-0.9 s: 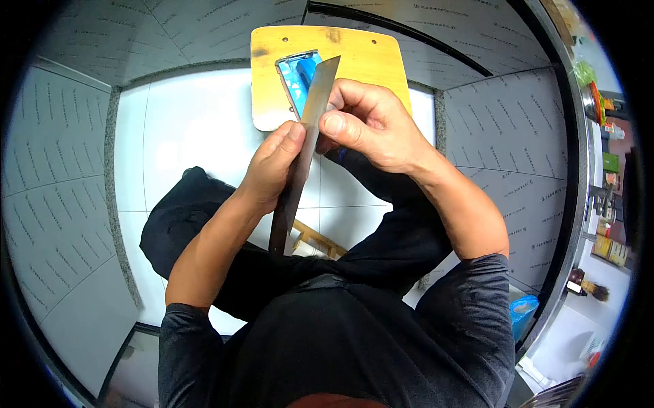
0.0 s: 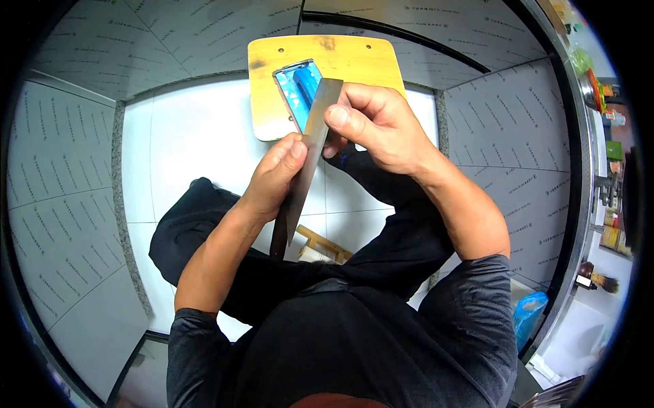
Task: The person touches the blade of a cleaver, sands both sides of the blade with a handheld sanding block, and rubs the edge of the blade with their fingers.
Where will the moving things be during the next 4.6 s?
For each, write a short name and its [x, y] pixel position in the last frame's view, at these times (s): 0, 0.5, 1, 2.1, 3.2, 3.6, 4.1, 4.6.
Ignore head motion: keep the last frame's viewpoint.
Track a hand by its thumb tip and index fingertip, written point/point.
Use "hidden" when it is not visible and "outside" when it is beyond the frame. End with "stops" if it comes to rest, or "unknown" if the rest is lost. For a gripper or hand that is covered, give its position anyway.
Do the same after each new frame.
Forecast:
steel cleaver with dark wooden handle: [309, 161] [307, 170] [308, 170] [301, 165] [278, 161] [275, 157] [276, 158] [293, 173]
left hand: [296, 134]/[319, 147] [303, 142]/[321, 152] [307, 145]/[326, 158] [292, 133]/[315, 152] [293, 153]/[320, 165] [276, 144]/[321, 166] [279, 150]/[315, 159] [283, 153]/[338, 196]
right hand: [324, 112]/[332, 134] [339, 104]/[341, 125] [342, 99]/[341, 122] [307, 130]/[320, 131] [321, 102]/[313, 101] [322, 106]/[312, 93] [308, 94]/[312, 97] [288, 117]/[297, 84]

